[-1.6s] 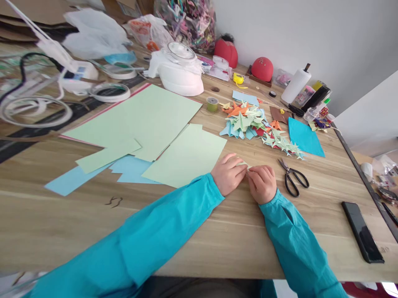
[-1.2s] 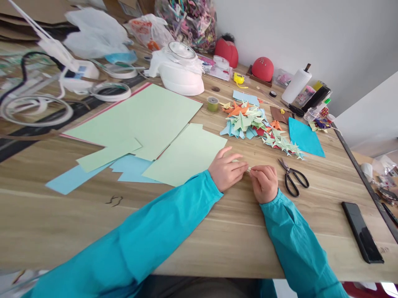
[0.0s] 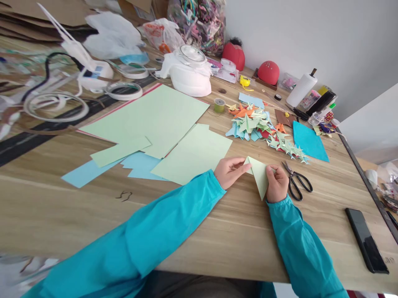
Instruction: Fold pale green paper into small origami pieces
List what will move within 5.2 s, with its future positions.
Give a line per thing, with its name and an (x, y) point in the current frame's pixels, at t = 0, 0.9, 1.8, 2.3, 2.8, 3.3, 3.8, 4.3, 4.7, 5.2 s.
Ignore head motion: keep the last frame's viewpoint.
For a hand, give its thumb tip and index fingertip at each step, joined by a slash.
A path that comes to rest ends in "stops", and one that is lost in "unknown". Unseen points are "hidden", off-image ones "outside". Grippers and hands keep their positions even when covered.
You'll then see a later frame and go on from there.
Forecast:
folded pale green paper: (259, 175) (255, 182) (260, 170) (255, 171) (252, 164) (252, 163) (254, 165) (260, 163) (258, 163) (253, 182)
left hand: (251, 165)/(253, 164) (253, 165)/(251, 168) (250, 173)/(255, 156) (251, 173)/(251, 175) (247, 167)/(246, 172) (244, 167)/(244, 171) (249, 174)/(249, 178) (238, 160)/(239, 163) (249, 164)/(250, 156) (254, 177)/(242, 184)
right hand: (267, 167)/(266, 168) (258, 171)/(258, 171) (264, 179)/(260, 177) (255, 177)/(251, 176) (262, 172)/(258, 172) (265, 172)/(263, 167) (254, 175)/(250, 176) (268, 170)/(264, 170) (267, 167)/(266, 167) (258, 174)/(257, 171)

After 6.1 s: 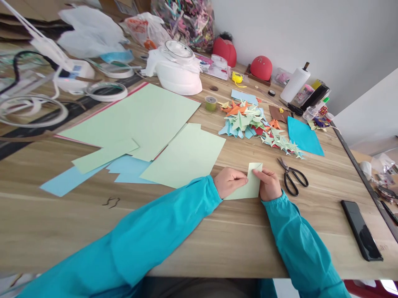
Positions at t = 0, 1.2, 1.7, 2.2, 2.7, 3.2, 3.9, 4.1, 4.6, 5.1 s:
folded pale green paper: (250, 185) (243, 191) (250, 184) (258, 176) (257, 172) (259, 170) (254, 157) (246, 155) (243, 155) (240, 156)
left hand: (248, 180)/(237, 188) (248, 178)/(237, 186) (246, 180)/(236, 189) (244, 182)/(245, 189) (238, 173)/(238, 181) (245, 173)/(242, 172) (234, 153)/(230, 153) (239, 155)/(227, 143) (243, 163)/(236, 153) (246, 165)/(243, 168)
right hand: (254, 170)/(253, 170) (250, 172)/(250, 173) (261, 165)/(261, 167) (272, 159)/(271, 160) (272, 159)/(270, 158) (275, 157)/(271, 158) (268, 161)/(267, 164) (261, 166)/(262, 164) (253, 170)/(255, 166) (258, 168)/(256, 166)

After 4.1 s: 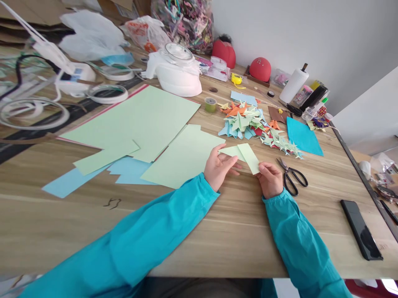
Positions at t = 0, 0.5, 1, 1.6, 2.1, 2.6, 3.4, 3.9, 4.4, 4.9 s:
folded pale green paper: (245, 156) (243, 155) (239, 156) (233, 150) (233, 150) (228, 147) (231, 153) (236, 159) (235, 159) (231, 157)
black scissors: (290, 175) (290, 175) (290, 175) (286, 170) (270, 172) (267, 173) (259, 192) stops
left hand: (238, 156)/(226, 144) (243, 163)/(235, 154) (245, 165)/(242, 168) (240, 157)/(238, 162) (239, 157)/(239, 158) (235, 151)/(233, 152) (237, 156)/(233, 162) (243, 163)/(233, 172) (242, 160)/(240, 163) (245, 163)/(243, 170)
right hand: (261, 166)/(262, 165) (252, 170)/(255, 166) (258, 168)/(256, 166) (281, 176)/(283, 162) (273, 180)/(269, 166) (265, 178)/(266, 163) (262, 179)/(245, 183) (264, 177)/(249, 176) (261, 180)/(246, 177) (266, 178)/(244, 179)

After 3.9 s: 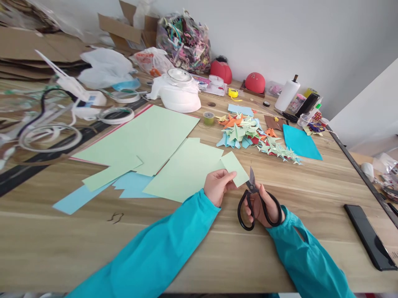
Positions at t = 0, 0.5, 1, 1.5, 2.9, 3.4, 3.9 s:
folded pale green paper: (233, 168) (232, 168) (228, 167) (226, 165) hidden (224, 162) (231, 168)
left hand: (239, 172)/(231, 181) (238, 169)/(238, 172) (241, 171)/(240, 178) (235, 169)/(235, 190) unknown
right hand: (260, 184)/(247, 184) (258, 187)/(244, 185) (263, 185)/(242, 188) (261, 185)/(238, 195) (263, 184)/(240, 179) (263, 184)/(240, 178) (263, 184)/(240, 184)

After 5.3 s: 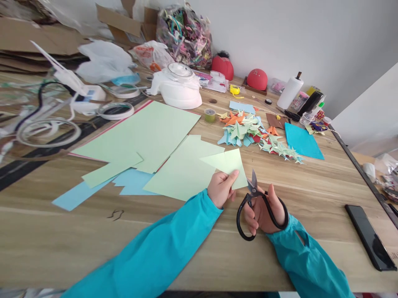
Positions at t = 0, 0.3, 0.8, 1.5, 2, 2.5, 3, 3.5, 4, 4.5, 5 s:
folded pale green paper: (231, 164) (234, 169) (232, 173) (234, 172) (231, 171) (235, 175) (237, 177) (239, 175) (236, 175) (235, 173) (239, 181)
left hand: (239, 170)/(234, 193) (242, 174)/(241, 190) (239, 170)/(235, 180) (239, 169)/(231, 189) (240, 168)/(228, 187) (242, 172)/(233, 193) (242, 175)/(235, 195) (246, 179)/(236, 195) (245, 177)/(247, 185) (243, 175)/(242, 187) (246, 180)/(250, 185)
right hand: (267, 182)/(243, 178) (267, 183)/(243, 180) (263, 184)/(239, 197) (269, 181)/(242, 182) (270, 182)/(243, 183) (266, 182)/(242, 190) (266, 181)/(243, 182) stops

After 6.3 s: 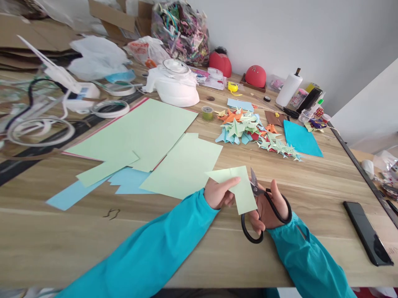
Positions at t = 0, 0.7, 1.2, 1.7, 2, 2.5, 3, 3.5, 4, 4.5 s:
folded pale green paper: (239, 184) (237, 183) (238, 184) (239, 186) (240, 187) (233, 178) (233, 177) (233, 171) (231, 170) (232, 174)
black scissors: (260, 200) (258, 200) (260, 199) (260, 200) (259, 200) (269, 191) (263, 198) (266, 194) (265, 197) (262, 202)
left hand: (242, 177)/(247, 182) (239, 174)/(244, 182) (240, 174)/(244, 181) (240, 175)/(244, 180) (240, 177)/(244, 181) (235, 171)/(232, 173) (234, 166)/(233, 172) (234, 163)/(234, 168) (232, 163)/(233, 166) (235, 166)/(235, 169)
right hand: (271, 179)/(241, 179) (271, 179)/(241, 177) (272, 178)/(243, 175) (271, 179)/(243, 176) (271, 179)/(243, 176) (280, 175)/(255, 169) (274, 177)/(245, 175) (276, 175)/(250, 170) (274, 175)/(247, 174) (268, 178)/(242, 179)

